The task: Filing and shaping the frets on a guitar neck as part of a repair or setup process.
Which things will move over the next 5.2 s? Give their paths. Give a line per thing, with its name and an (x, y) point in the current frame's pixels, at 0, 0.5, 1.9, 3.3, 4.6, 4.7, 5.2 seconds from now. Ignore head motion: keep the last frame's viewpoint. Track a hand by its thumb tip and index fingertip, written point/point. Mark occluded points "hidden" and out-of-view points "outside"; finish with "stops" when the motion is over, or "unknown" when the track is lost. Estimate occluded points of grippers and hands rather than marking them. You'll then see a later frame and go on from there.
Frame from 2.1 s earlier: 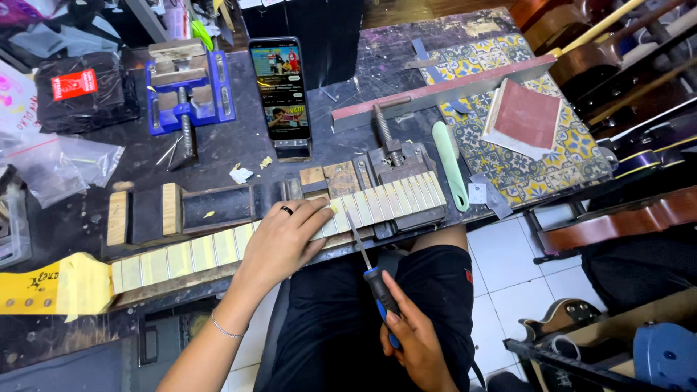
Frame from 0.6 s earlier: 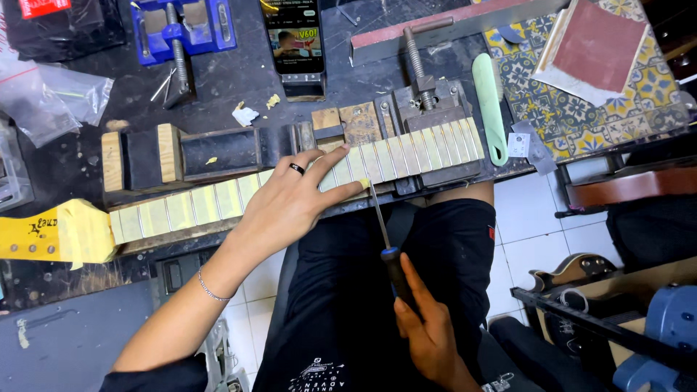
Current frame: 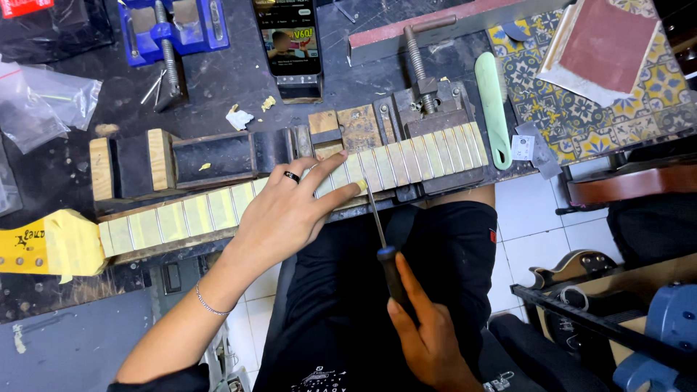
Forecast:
fret file with black and blue handle: (387, 255) (379, 225) (391, 251) (392, 231) (383, 219) (390, 247) (391, 251)
left hand: (328, 198)/(352, 187) (329, 195)/(351, 178) (328, 198)/(349, 168) stops
right hand: (394, 305)/(398, 255) (386, 273)/(391, 225) (401, 299)/(406, 249) (416, 272)/(402, 231) (392, 265)/(396, 219) (401, 296)/(401, 246) (401, 303)/(403, 250)

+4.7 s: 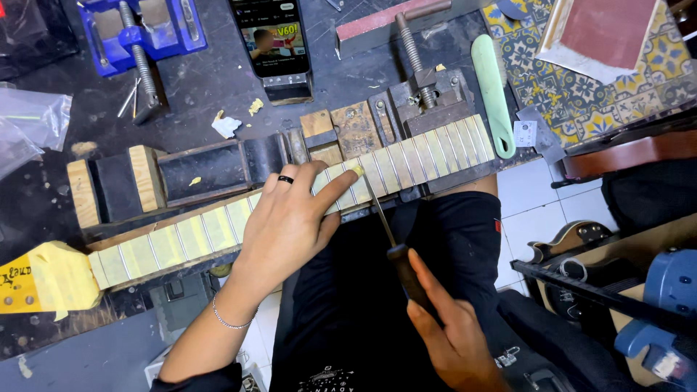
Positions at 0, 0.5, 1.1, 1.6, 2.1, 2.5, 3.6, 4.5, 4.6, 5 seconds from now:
fret file with black and blue handle: (397, 254) (398, 257) (382, 219) (385, 224) (393, 248) (391, 235) (401, 261) (402, 259) (402, 273) (400, 246)
left hand: (330, 210)/(350, 173) (329, 209)/(350, 173) (328, 207)/(349, 174) (327, 207)/(348, 180) (327, 212)/(350, 181) (322, 209)/(353, 188) (325, 205)/(353, 185) (330, 206)/(356, 197) stops
right hand: (413, 304)/(409, 252) (413, 310)/(411, 254) (396, 268)/(397, 216) (401, 272)/(399, 221) (409, 300)/(410, 246) (406, 284)/(406, 233) (418, 310)/(417, 259) (426, 304)/(417, 258) (419, 320)/(415, 268) (423, 290)/(416, 243)

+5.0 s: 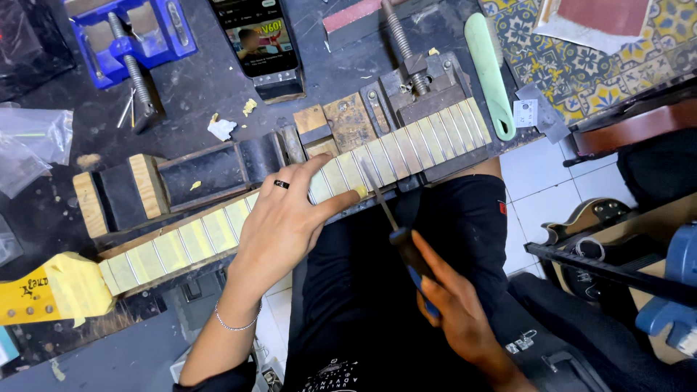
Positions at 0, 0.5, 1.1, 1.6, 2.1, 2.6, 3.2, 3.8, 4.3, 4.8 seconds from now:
fret file with black and blue handle: (400, 236) (405, 237) (398, 255) (402, 264) (398, 259) (391, 244) (392, 231) (400, 245) stops
right hand: (424, 278)/(416, 232) (435, 276)/(418, 233) (414, 301)/(410, 257) (415, 312)/(412, 267) (411, 308)/(409, 264) (405, 292)/(401, 245) (415, 276)/(407, 228) (423, 288)/(415, 241) (431, 291)/(420, 244) (425, 294)/(417, 247)

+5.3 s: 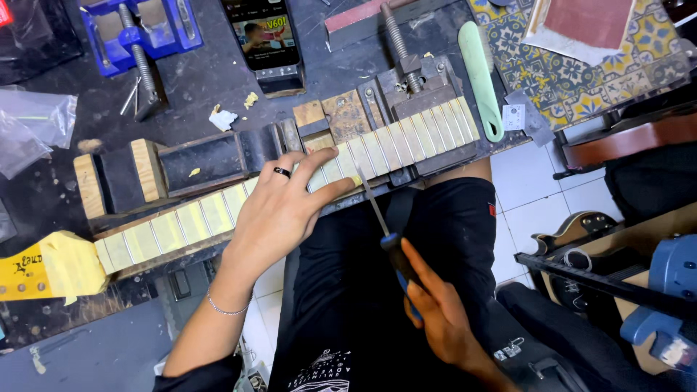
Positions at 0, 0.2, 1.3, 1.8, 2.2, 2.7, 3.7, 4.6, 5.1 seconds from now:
fret file with black and blue handle: (391, 242) (388, 245) (389, 212) (381, 211) (373, 209) (387, 226) (382, 222) stops
left hand: (321, 191)/(348, 182) (317, 193)/(349, 182) (316, 192)/(347, 184) (316, 194)/(347, 183) (316, 196)/(344, 174) (317, 192)/(340, 162) (314, 194)/(342, 164) (316, 191)/(339, 164) (316, 194)/(335, 170)
right hand: (411, 286)/(404, 240) (399, 295)/(400, 248) (419, 247)/(402, 209) (407, 245)/(394, 208) (398, 248)/(386, 206) (417, 264)/(399, 225) (410, 256)/(393, 218) (403, 253)/(392, 215) (399, 263)/(391, 222)

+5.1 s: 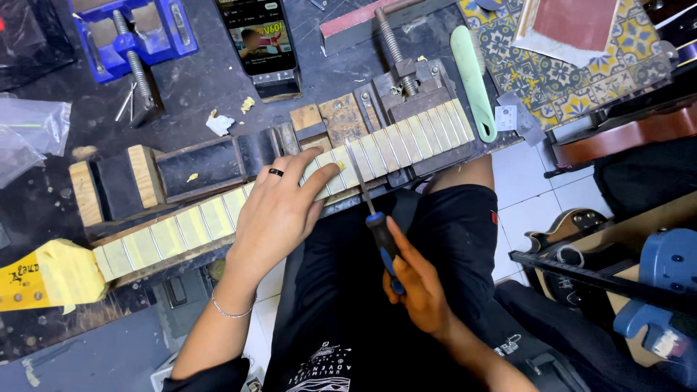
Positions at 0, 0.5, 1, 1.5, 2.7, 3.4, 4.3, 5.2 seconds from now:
fret file with black and blue handle: (376, 221) (382, 239) (378, 229) (371, 208) (374, 222) (372, 212) (384, 241) (378, 227)
right hand: (398, 261)/(389, 220) (386, 282)/(387, 250) (385, 276)/(386, 237) (380, 255)/(383, 213) (384, 272)/(387, 225) (381, 258)/(381, 216) (391, 288)/(393, 248) (387, 273)/(389, 231)

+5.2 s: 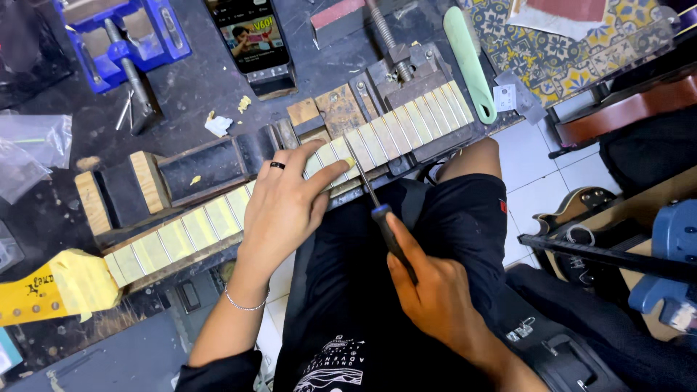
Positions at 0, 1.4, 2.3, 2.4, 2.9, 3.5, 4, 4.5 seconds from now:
fret file with black and blue handle: (382, 215) (392, 229) (383, 216) (391, 231) (377, 206) (399, 246) (392, 230) (393, 237)
right hand: (394, 260)/(393, 217) (406, 277)/(405, 234) (395, 264)/(396, 220) (404, 277)/(405, 234) (389, 252)/(388, 209) (410, 292)/(411, 251) (404, 273)/(404, 237) (402, 277)/(403, 244)

